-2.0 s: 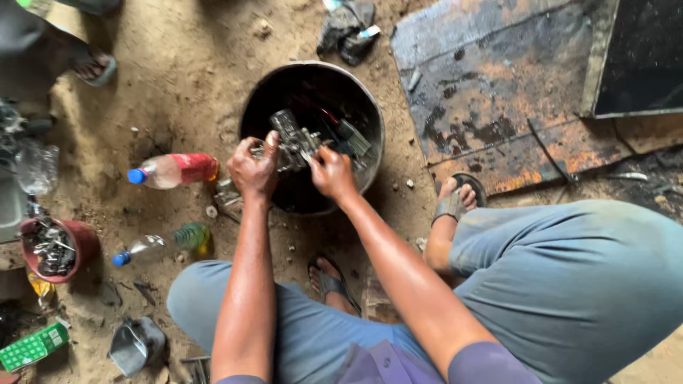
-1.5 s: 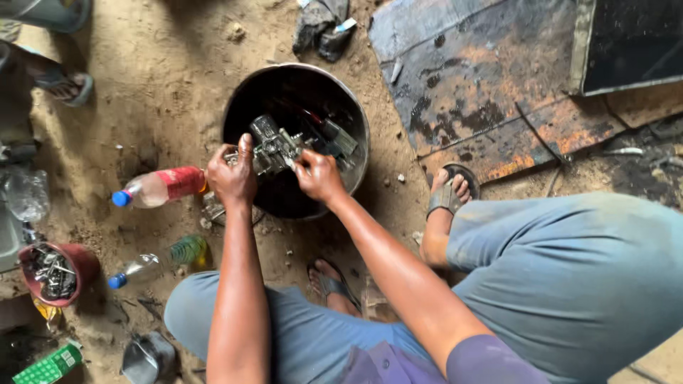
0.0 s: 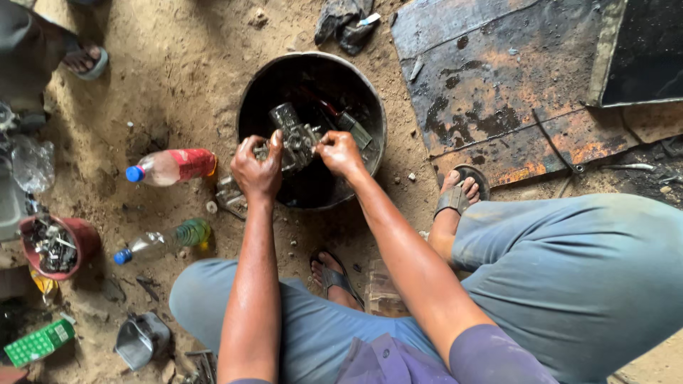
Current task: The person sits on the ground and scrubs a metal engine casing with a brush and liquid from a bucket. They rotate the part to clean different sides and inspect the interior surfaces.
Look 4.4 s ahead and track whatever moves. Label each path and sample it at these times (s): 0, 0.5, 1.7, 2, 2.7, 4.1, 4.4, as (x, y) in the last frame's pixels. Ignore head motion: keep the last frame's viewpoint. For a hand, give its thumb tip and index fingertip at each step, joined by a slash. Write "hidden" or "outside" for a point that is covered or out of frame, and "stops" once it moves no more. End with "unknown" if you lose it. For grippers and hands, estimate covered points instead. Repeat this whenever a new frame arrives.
left hand: (279, 132)/(266, 144) (279, 132)/(266, 144) (274, 122)/(263, 137) (270, 121)/(260, 138) (268, 123)/(261, 140) stops
right hand: (313, 144)/(318, 147) (309, 145)/(316, 146) (315, 141)/(315, 135) (314, 137)/(313, 132) (314, 139)/(317, 137) (323, 156)/(319, 152) (324, 156)/(319, 155)

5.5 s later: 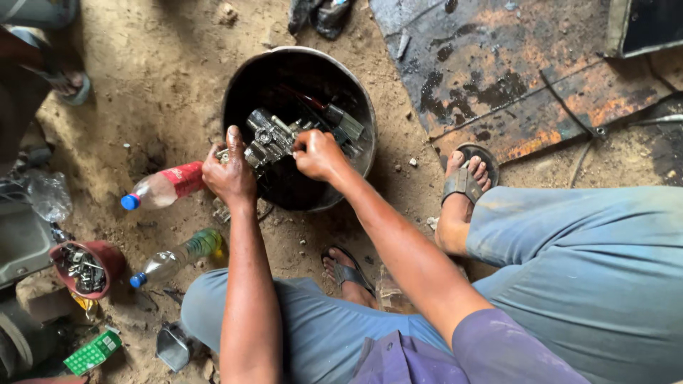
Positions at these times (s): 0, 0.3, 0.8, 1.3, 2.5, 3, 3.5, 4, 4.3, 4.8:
thin metal scraper tool: (295, 151) (292, 146) (290, 149) (293, 147) (288, 150) (296, 145) hidden hidden hidden (284, 141)
left hand: (231, 127)/(234, 144) (232, 125)/(233, 143) (229, 127)/(233, 144) (230, 126)/(235, 142) (232, 127)/(237, 146) (228, 127)/(236, 145) (230, 128)/(235, 146) (234, 133)/(238, 152) (236, 133)/(238, 152) (243, 136)/(243, 154)
right hand: (296, 152)/(296, 149) (295, 148)/(296, 145) (294, 152)/(293, 148) (299, 147)/(296, 142) (297, 150)/(297, 148) (302, 151)/(297, 148) (293, 155)/(293, 150) (299, 147)/(290, 140) stops

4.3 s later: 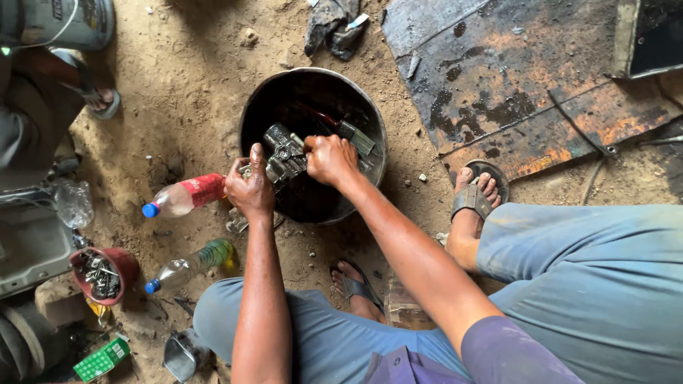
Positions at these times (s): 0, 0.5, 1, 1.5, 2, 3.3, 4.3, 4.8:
metal engine casing: (277, 162) (281, 166) (282, 177) (278, 177) (278, 175) (271, 175) (273, 178) (265, 178)
thin metal scraper tool: hidden (300, 154) (311, 161) (321, 167) hidden hidden hidden hidden
left hand: (256, 146)/(256, 164) (263, 149)/(261, 165) (307, 189)/(292, 183) (270, 192)/(281, 186) (256, 180)/(264, 176) (245, 173)/(263, 171) (245, 176)/(264, 174) (230, 172)/(252, 167)
right hand: (310, 157)/(306, 151) (311, 153)/(305, 150) (326, 159)/(320, 152) (323, 172)/(319, 163) (333, 166)/(328, 158) (330, 148)/(316, 143) (333, 157)/(327, 148) (337, 125)/(341, 101)

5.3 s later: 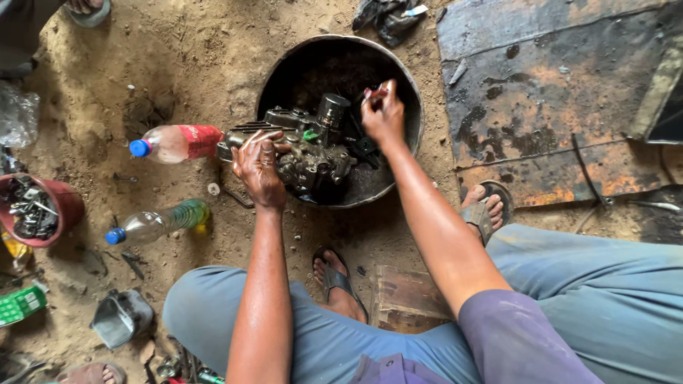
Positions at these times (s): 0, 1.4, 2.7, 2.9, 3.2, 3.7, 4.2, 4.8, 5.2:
metal engine casing: (297, 149) (303, 155) (300, 156) (299, 155) (308, 159) (297, 155) (296, 156) (300, 148) (297, 153)
red-handled paintbrush: (374, 107) (355, 127) (367, 120) (377, 124) (372, 129) (312, 116) (308, 114) (345, 108) (330, 128)
left hand: (265, 142)/(287, 144) (270, 137)/(287, 142) (273, 140)/(289, 143) (274, 142)/(290, 144) (289, 152)/(301, 154) (294, 163)/(276, 122) (295, 163)/(281, 121) (294, 159)/(301, 149) (286, 148)/(295, 145)
right hand: (366, 101)/(379, 92) (346, 130)/(344, 119) (365, 113)/(369, 104) (373, 122)/(377, 113) (367, 128)/(369, 116) (314, 122)/(306, 108) (314, 129)/(307, 114) (333, 123)/(327, 109) (330, 142)/(317, 128)

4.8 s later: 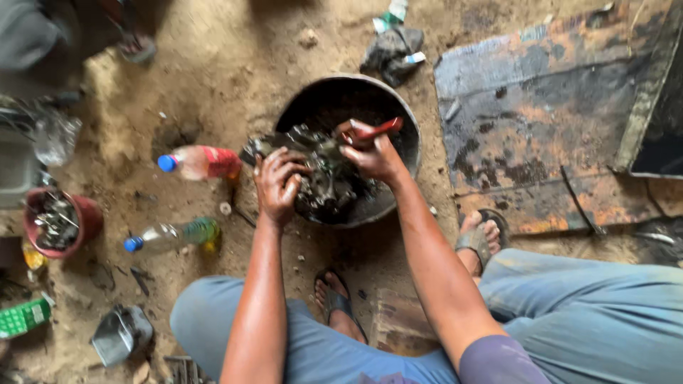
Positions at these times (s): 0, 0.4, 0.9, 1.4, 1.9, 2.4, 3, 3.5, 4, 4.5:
metal engine casing: (309, 171) (306, 175) (307, 173) (310, 175) (305, 168) (324, 163) (337, 166) (336, 170) (336, 168) (322, 168)
red-handled paintbrush: (352, 138) (337, 155) (352, 159) (344, 157) (335, 145) (379, 121) (370, 158) (378, 145) (371, 158) (404, 119)
left hand: (303, 179)/(310, 171) (297, 170)/(305, 168) (295, 165)/(303, 163) (291, 161)/(305, 163) (286, 139)/(301, 148) (304, 145)/(300, 137) (354, 182)/(324, 141) (360, 180)/(320, 141) (338, 158)/(315, 145) (337, 151)/(303, 144)
right hand: (340, 150)/(336, 137) (337, 167)/(325, 154) (351, 170)/(342, 160) (347, 168)/(333, 159) (328, 166)/(322, 150) (352, 128)/(351, 116) (358, 169)/(356, 155) (362, 151)/(359, 135) (348, 162)/(350, 148) (394, 128)/(404, 109)

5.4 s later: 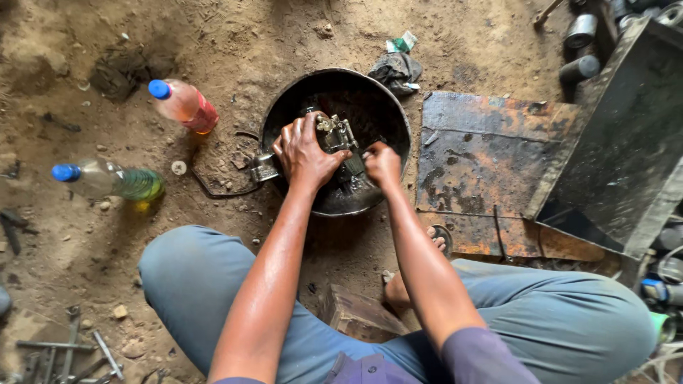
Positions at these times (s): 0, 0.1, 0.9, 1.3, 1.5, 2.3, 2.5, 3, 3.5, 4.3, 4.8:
thin metal scraper tool: (365, 155) (373, 150) (364, 150) (367, 151) (362, 144) (361, 148) (362, 148) (362, 148) (362, 149) (358, 133) (356, 183)
left hand: (348, 156)/(318, 116) (350, 156)/(319, 117) (355, 160)/(329, 121) (356, 158)/(331, 120) (356, 158)/(334, 124) (354, 157)/(330, 122) (353, 162)/(330, 121) (354, 162)/(333, 122) (357, 156)/(330, 124) (350, 163)/(330, 121) (339, 126)/(286, 98)
right hand: (368, 156)/(369, 151) (376, 151)/(377, 147) (362, 151)/(361, 145) (368, 151)/(362, 143) (364, 146)/(360, 139) (359, 148)/(357, 144) (361, 151)/(365, 149) (360, 149)/(361, 144) (362, 148)/(360, 147) (356, 140)/(361, 140) (354, 184)/(354, 176)

